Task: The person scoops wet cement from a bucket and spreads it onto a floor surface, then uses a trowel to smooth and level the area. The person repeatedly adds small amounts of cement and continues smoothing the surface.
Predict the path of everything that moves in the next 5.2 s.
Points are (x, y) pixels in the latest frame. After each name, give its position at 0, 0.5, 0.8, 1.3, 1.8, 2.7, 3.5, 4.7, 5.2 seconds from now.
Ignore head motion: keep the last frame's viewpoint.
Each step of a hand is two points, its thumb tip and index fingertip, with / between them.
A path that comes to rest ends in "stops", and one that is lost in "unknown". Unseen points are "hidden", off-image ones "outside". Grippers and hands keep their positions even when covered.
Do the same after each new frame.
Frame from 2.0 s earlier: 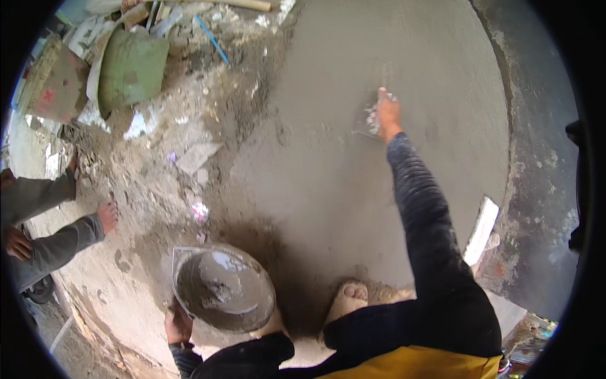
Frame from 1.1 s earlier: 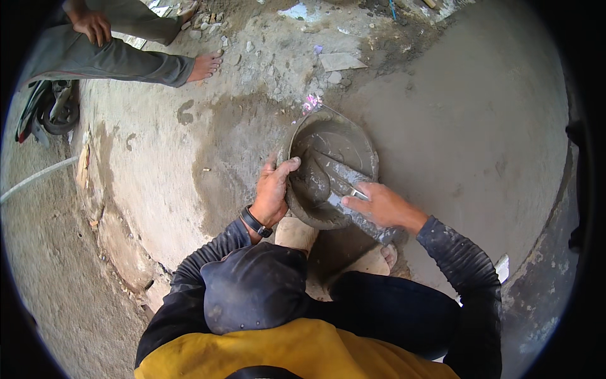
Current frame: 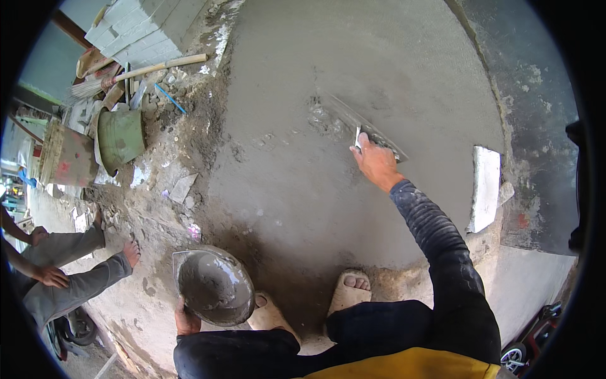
rectangular metal trowel: (365, 128) (350, 112) (401, 117) (330, 100) (396, 102) (429, 118) (433, 125) (240, 253) (258, 286)
cement-coated bucket with wire handle: (215, 285) (213, 287) (213, 287) (213, 287) (213, 287) (213, 287) (213, 287) (227, 275) (230, 273)
left hand: (180, 296)/(190, 286) (144, 269)/(141, 262) (140, 288)/(138, 283) (138, 303)/(137, 299) (147, 319)/(138, 315) (155, 310)/(161, 304) (148, 316)/(154, 318) (192, 281)/(189, 267) (197, 279)/(194, 265)
right hand: (352, 151)/(365, 144) (345, 127)/(357, 124) (401, 116)/(411, 121) (330, 93)/(336, 104) (396, 96)/(406, 104) (415, 126)/(429, 129) (438, 116)/(436, 127) (248, 279)/(250, 259) (257, 294)/(277, 279)

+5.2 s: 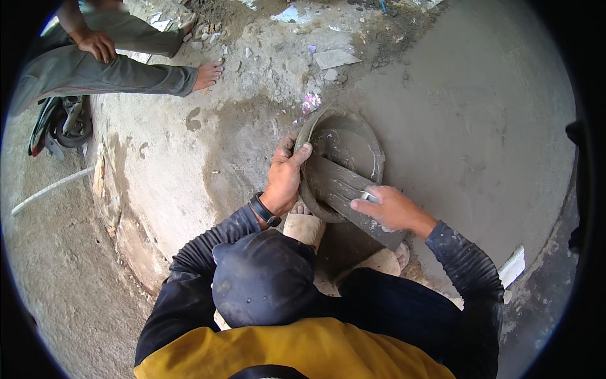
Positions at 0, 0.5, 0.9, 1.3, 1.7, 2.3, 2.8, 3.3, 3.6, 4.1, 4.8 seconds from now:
rectangular metal trowel: (355, 197) (455, 165) (513, 147) (508, 146) (517, 151) (502, 136) (471, 107) (498, 193) (499, 242) (509, 213) (470, 132)
cement-coated bucket with wire handle: (339, 165) (313, 162) (295, 163) (286, 163) (290, 166) (294, 164) (298, 165) (288, 163) (284, 158) (285, 159) (300, 162)
left hand: (308, 145)/(308, 129) (275, 137)/(262, 131) (259, 135)/(253, 130) (253, 134)/(243, 132) (256, 136)/(247, 132) (262, 132)/(255, 127) (265, 134)/(259, 126) (260, 138)/(257, 132) (258, 136)/(255, 135) (264, 135)/(255, 128) (275, 136)/(265, 125)
right hand: (355, 204)/(371, 204) (471, 180)/(458, 183) (499, 150)/(503, 156) (509, 143)/(510, 149) (524, 149)/(514, 152) (504, 133)/(501, 141) (476, 104)/(468, 110) (502, 191)/(499, 200) (508, 244)/(498, 241) (517, 213)/(511, 214) (472, 125)/(475, 127)

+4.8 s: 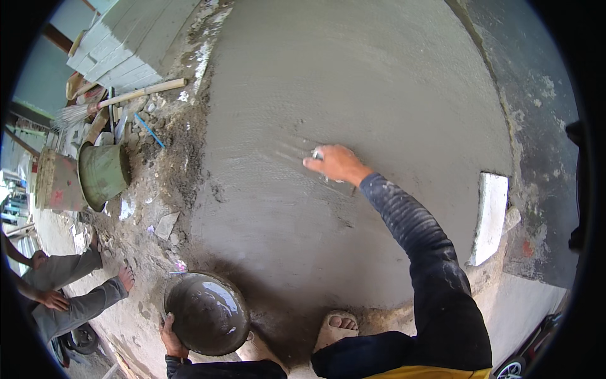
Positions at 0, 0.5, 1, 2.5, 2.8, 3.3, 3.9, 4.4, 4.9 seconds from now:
rectangular metal trowel: (315, 163) (356, 103) (264, 196) (223, 312) (219, 308) (208, 293) (198, 304) (242, 311) (232, 328)
left hand: (170, 316)/(167, 306) (173, 318)/(170, 307) (175, 318)/(172, 311) (179, 316)/(181, 304) (175, 311)/(176, 299) (176, 310)/(175, 296) (176, 312)/(176, 299) (186, 321)/(185, 306) (182, 320)/(182, 307)
right hand: (307, 160)/(320, 149) (354, 88)/(359, 99) (269, 207)/(285, 199) (236, 333)/(235, 317) (234, 325)/(223, 315) (221, 309)/(211, 300) (218, 323)/(206, 311) (239, 324)/(254, 306) (223, 331)/(244, 327)

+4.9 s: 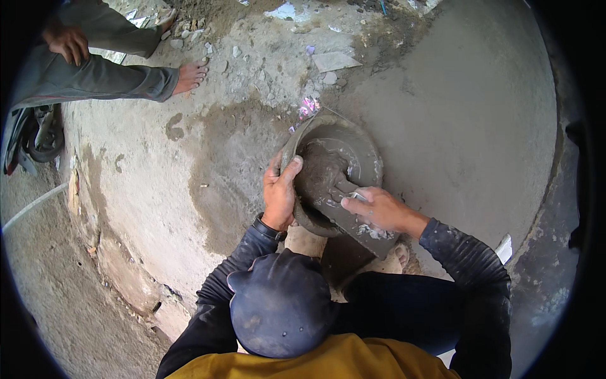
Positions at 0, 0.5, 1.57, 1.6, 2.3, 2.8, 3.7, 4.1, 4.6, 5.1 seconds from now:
rectangular metal trowel: (350, 204) (367, 177) (357, 213) (357, 215) (467, 250) (468, 266) (464, 263) (485, 235) (475, 246) (485, 244)
cement-coated bucket with wire handle: (331, 175) (335, 173) (339, 184) (339, 185) (316, 180) stops
left hand: (297, 160)/(293, 146) (301, 150)/(288, 140) (309, 170)/(306, 154) (309, 170)/(306, 154) (244, 119)/(217, 98) (433, 148)/(459, 121) (453, 186)/(468, 155) (455, 189)/(465, 157) (448, 172)/(456, 141) (457, 174)/(465, 141)
right hand: (346, 202)/(355, 210) (377, 208)/(364, 189) (361, 213)/(370, 210) (363, 213)/(372, 211) (459, 270)/(457, 268) (460, 273)/(459, 278) (468, 270)/(458, 271) (490, 237)/(478, 241) (473, 255)/(471, 259) (490, 249)/(480, 250)

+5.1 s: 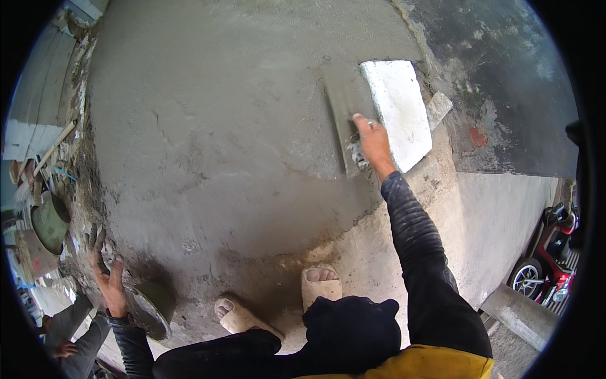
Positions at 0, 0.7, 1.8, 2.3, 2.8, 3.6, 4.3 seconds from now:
rectangular metal trowel: (348, 118) (354, 137) (352, 121) (330, 87) (327, 107) (310, 203) (315, 145)
left hand: (117, 261)/(100, 235) (119, 249)/(103, 224) (106, 264)/(88, 238) (101, 266)/(84, 241) (106, 251)/(91, 226) (101, 257)/(88, 228) (99, 290)/(84, 270)
right hand: (359, 115)/(359, 127) (363, 138)/(369, 148) (356, 120)/(364, 133) (333, 78)/(335, 99) (335, 102)/(340, 119) (316, 212)/(322, 220) (322, 143)/(324, 160)

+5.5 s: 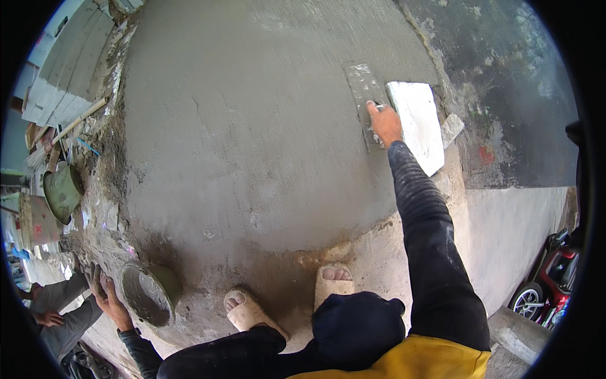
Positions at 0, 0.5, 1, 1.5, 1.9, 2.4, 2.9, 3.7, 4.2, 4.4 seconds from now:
rectangular metal trowel: (369, 106) (254, 154) (373, 145) (174, 235) (179, 273) (166, 244) (187, 231) (167, 200) (162, 157) (146, 166)
cement-coated bucket with wire handle: (151, 294) (151, 294) (151, 294) (155, 283) (153, 279) (153, 295) (163, 312) (165, 315) stops
left hand: (106, 280)/(95, 267) (116, 293)/(107, 284) (134, 318)/(131, 316) (146, 306)/(145, 301) (150, 297)/(146, 291) (150, 320)/(147, 314) (163, 335)/(161, 328) (164, 338)/(164, 332) stops
right hand: (371, 103)/(381, 112) (253, 153)/(269, 153) (371, 133)/(380, 140) (194, 255)/(199, 233) (173, 292)/(177, 271) (173, 253)/(189, 243) (199, 243)/(199, 227) (159, 200)/(176, 189) (151, 158)/(169, 143) (140, 173)/(158, 166)

